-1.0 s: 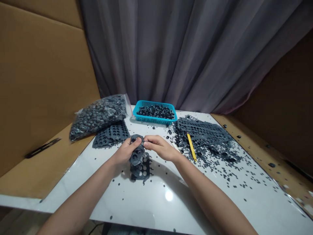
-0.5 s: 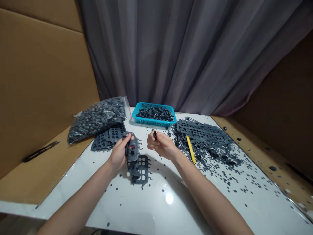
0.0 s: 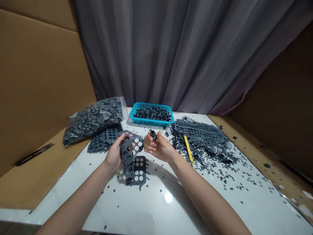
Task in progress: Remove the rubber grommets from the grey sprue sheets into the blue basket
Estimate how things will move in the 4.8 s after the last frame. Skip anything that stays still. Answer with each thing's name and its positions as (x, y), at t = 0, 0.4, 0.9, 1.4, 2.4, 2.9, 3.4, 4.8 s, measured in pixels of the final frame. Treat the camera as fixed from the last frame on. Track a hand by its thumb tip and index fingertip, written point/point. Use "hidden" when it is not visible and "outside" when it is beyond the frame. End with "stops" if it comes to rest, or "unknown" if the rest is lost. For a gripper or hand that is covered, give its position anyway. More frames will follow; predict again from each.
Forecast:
grey sprue sheet with empty holes: (134, 160) (135, 156) (136, 158) (206, 131) (194, 132) (194, 132) (194, 132) hidden
stack of grey sprue sheets: (105, 138) (105, 138) (105, 138) (105, 138) (105, 138) (105, 138) (105, 138) (114, 113)
clear zip bag of grommets: (94, 120) (94, 120) (94, 120) (94, 120) (94, 120) (94, 120) (92, 111) (70, 98)
yellow utility knife: (188, 149) (188, 149) (188, 149) (188, 149) (182, 157) (173, 156) (162, 155) (162, 155)
left hand: (126, 133)/(131, 136) (130, 135)/(132, 133) (139, 142)/(139, 137) (132, 148)/(131, 143) (118, 166)/(119, 167) (104, 154)/(104, 150) (93, 118)/(86, 107) (64, 105)/(59, 103)
right hand: (158, 130)/(151, 142) (152, 116)/(153, 119) (148, 137)/(143, 133) (218, 119)/(218, 121) (195, 164)/(195, 170) (178, 166)/(179, 167) (158, 163)/(156, 162) (122, 109)/(122, 110)

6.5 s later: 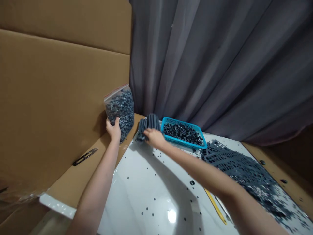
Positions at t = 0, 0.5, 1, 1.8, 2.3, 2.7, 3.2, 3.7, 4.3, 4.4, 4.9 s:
grey sprue sheet full of grommets: hidden (152, 140) (208, 177) outside hidden outside outside (181, 234) (178, 221) stops
stack of grey sprue sheets: (148, 127) (142, 146) stops
clear zip bag of grommets: (120, 113) (136, 113) (145, 127) (144, 130) stops
small bunch of black rubber grommets: hidden hidden hidden hidden hidden hidden hidden hidden (219, 181) (220, 183) (209, 178)
left hand: (118, 118)/(113, 115) (131, 121)/(125, 114) (143, 132)/(142, 123) outside/(241, 222) unknown
right hand: (146, 138)/(144, 133) (156, 159)/(151, 145) (222, 156)/(216, 152) outside unknown

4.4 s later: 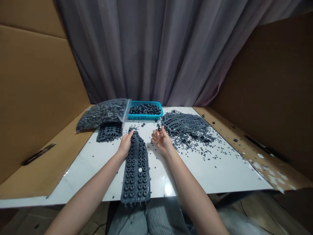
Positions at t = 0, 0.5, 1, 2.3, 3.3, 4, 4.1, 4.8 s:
small bunch of black rubber grommets: (159, 129) (157, 131) hidden (164, 133) (152, 137) stops
left hand: (134, 131)/(135, 136) (139, 134)/(139, 136) (145, 143)/(145, 146) (141, 133)/(144, 133) (135, 130)/(137, 134) stops
right hand: (162, 125)/(159, 137) (158, 131)/(156, 130) (143, 141)/(148, 142) (162, 131)/(164, 130) (154, 130)/(147, 132) (153, 134)/(142, 133) stops

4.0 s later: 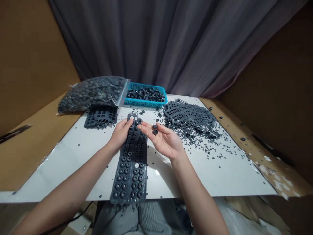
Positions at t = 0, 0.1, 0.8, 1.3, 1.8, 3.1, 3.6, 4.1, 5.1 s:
grey sprue sheet full of grommets: (131, 161) (131, 161) (132, 161) (131, 162) (130, 163) (132, 163) (133, 167) stops
small bunch of black rubber grommets: (155, 129) (155, 130) (157, 130) (160, 94) hidden hidden hidden hidden hidden
left hand: (134, 119)/(135, 124) (134, 120)/(135, 124) (134, 120)/(136, 124) (135, 120)/(136, 125) (134, 120)/(136, 127) (138, 126)/(141, 128) (146, 136)/(150, 135) (144, 133)/(150, 137) (145, 143)/(141, 143)
right hand: (155, 125)/(141, 123) (155, 126)/(142, 123) (155, 126)/(144, 124) (161, 92)/(155, 92) (145, 111)/(147, 111) (158, 121)/(161, 129) (145, 133)/(150, 136) (148, 130)/(153, 137) (141, 136)/(146, 139)

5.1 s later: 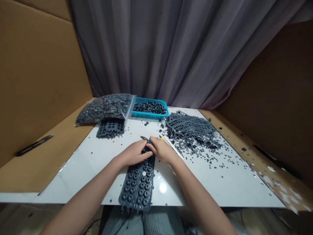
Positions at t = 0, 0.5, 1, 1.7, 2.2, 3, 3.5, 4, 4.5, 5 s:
grey sprue sheet full of grommets: (139, 174) (140, 175) (140, 175) (140, 176) (140, 175) (142, 170) (142, 166) (140, 167) (135, 167) (135, 163)
left hand: (150, 151)/(147, 151) (152, 144)/(157, 142) (152, 146)/(153, 148) (151, 142)/(156, 144) (152, 145)/(153, 144) (146, 137)/(147, 138) (148, 140)/(147, 138) (147, 143)/(145, 144) (148, 139)/(149, 142) (144, 133)/(146, 135)
right hand: (147, 145)/(151, 147) (152, 140)/(155, 146) (154, 140)/(156, 143) (157, 135)/(161, 142) (151, 143)/(151, 145) (161, 122)/(161, 128) (147, 108)/(148, 104) (144, 139)/(149, 136) (143, 136)/(149, 141) (146, 136)/(151, 137)

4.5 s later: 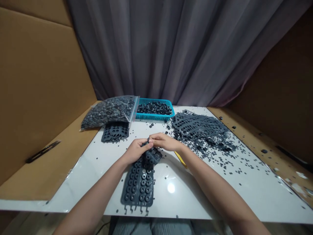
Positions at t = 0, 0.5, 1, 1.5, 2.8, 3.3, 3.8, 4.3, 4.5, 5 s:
grey sprue sheet full of grommets: (140, 176) (140, 171) (140, 171) (142, 171) (147, 166) (148, 164) (147, 165) (148, 170) (148, 171) (150, 170)
left hand: (153, 144)/(155, 147) (149, 138)/(151, 140) (148, 143)/(147, 137) (150, 141)/(145, 136) (150, 143)/(150, 138) (146, 147)/(146, 138) (154, 145)/(152, 138) (157, 153)/(154, 148) (160, 153)/(158, 156) (159, 151)/(163, 153)
right hand: (148, 141)/(155, 146) (151, 141)/(157, 141) (149, 145)/(156, 147) (150, 140)/(153, 145) (152, 110)/(151, 107) (156, 111)/(154, 109) (155, 144)/(155, 141) (156, 150)/(164, 152) (159, 149)/(167, 155) (176, 136)/(179, 146)

